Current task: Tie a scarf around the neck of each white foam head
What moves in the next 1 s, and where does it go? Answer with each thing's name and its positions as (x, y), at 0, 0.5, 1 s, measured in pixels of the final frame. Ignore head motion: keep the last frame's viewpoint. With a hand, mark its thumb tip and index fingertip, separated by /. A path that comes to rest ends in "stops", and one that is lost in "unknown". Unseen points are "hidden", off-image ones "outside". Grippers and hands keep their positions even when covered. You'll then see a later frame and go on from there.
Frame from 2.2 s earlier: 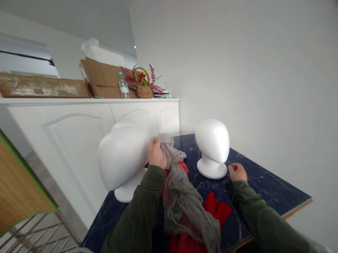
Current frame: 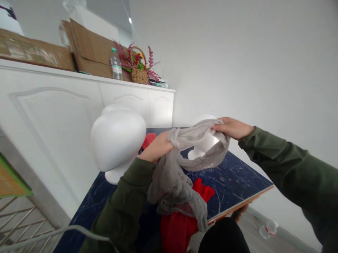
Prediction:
gray sheer scarf: (177, 169) (181, 169) (182, 164)
left hand: (186, 145)/(187, 140) (171, 147)/(184, 139) (163, 131)/(176, 133)
right hand: (208, 131)/(211, 134) (275, 78)/(273, 79) (264, 111)/(260, 121)

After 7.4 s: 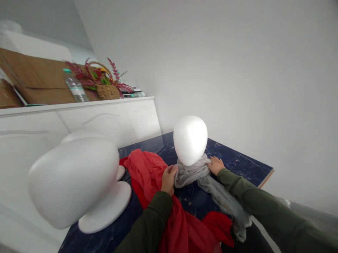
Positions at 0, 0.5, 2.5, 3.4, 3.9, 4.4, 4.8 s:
gray sheer scarf: (198, 174) (203, 177) (196, 146) stops
coral pink scarf: (152, 179) (152, 179) (152, 179) (170, 183) (172, 183) (177, 161) (213, 184)
deep red scarf: (218, 225) (218, 225) (218, 225) (218, 225) (158, 226) (161, 214) (158, 211)
white foam head: (190, 143) (186, 146) (195, 122) stops
left hand: (178, 167)/(177, 167) (184, 173)/(182, 168) (183, 170)/(183, 169) (164, 189)/(163, 188) (159, 190)/(163, 187) (150, 184)/(153, 189) (149, 190)/(149, 189)
right hand: (207, 163)/(206, 159) (206, 155)/(203, 153) (203, 141)/(206, 139) (174, 173)/(174, 177) (173, 177)/(171, 177) (194, 147)/(192, 156) (235, 181)/(231, 179)

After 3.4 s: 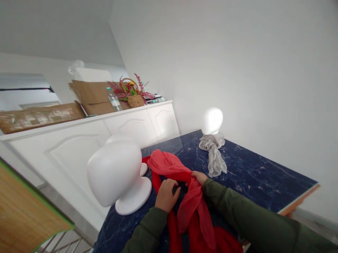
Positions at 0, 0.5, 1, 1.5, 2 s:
coral pink scarf: (185, 183) (186, 183) (191, 162) (229, 190) (190, 177)
deep red scarf: (173, 225) (173, 221) (176, 211) (174, 208) (174, 211)
left hand: (179, 188)/(178, 187) (175, 188)/(178, 186) (167, 182)/(170, 187) (166, 186)/(167, 186) (168, 184)/(167, 187)
right hand: (189, 174)/(189, 178) (188, 177)/(186, 178) (209, 150)/(206, 159) (257, 190)/(252, 188) (192, 183)/(193, 166)

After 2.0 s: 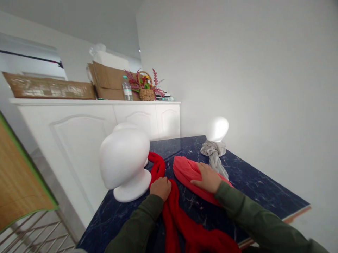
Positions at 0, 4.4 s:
coral pink scarf: (193, 177) (231, 165)
deep red scarf: (172, 207) (161, 182)
white foam head: (125, 162) (199, 167)
left hand: (169, 180)/(167, 183) (198, 189)/(201, 182)
right hand: (194, 183)/(196, 168) (236, 153)/(224, 150)

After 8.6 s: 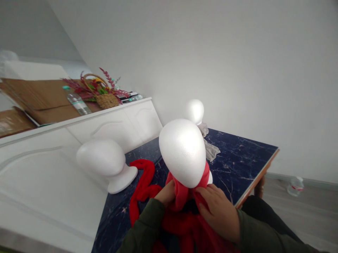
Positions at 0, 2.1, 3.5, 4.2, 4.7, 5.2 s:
coral pink scarf: (191, 193) (192, 188) (218, 137) stops
deep red scarf: (145, 191) (145, 191) (145, 191) (166, 203) (177, 199) (178, 200)
white foam head: (183, 156) (168, 158) (217, 118) stops
left hand: (193, 189)/(195, 185) (183, 192)/(187, 191) (188, 184)/(190, 181) (165, 178)/(167, 176) (167, 173)/(166, 172) (155, 179)/(156, 177)
right hand: (203, 202)/(195, 193) (199, 174)/(197, 161) (227, 140)/(227, 137) (186, 169)/(184, 168) (171, 173)/(168, 171) (181, 162)/(179, 158)

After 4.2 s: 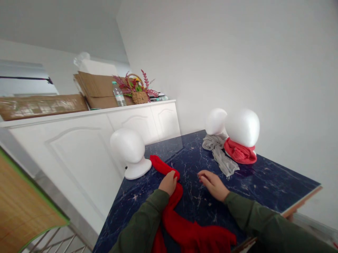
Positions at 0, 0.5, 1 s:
deep red scarf: (173, 204) (185, 204) (185, 205)
left hand: (176, 178)/(178, 177) (179, 174)/(178, 173) (166, 176)/(166, 175)
right hand: (200, 175)/(197, 175) (184, 176)/(181, 173) (195, 168)/(193, 163)

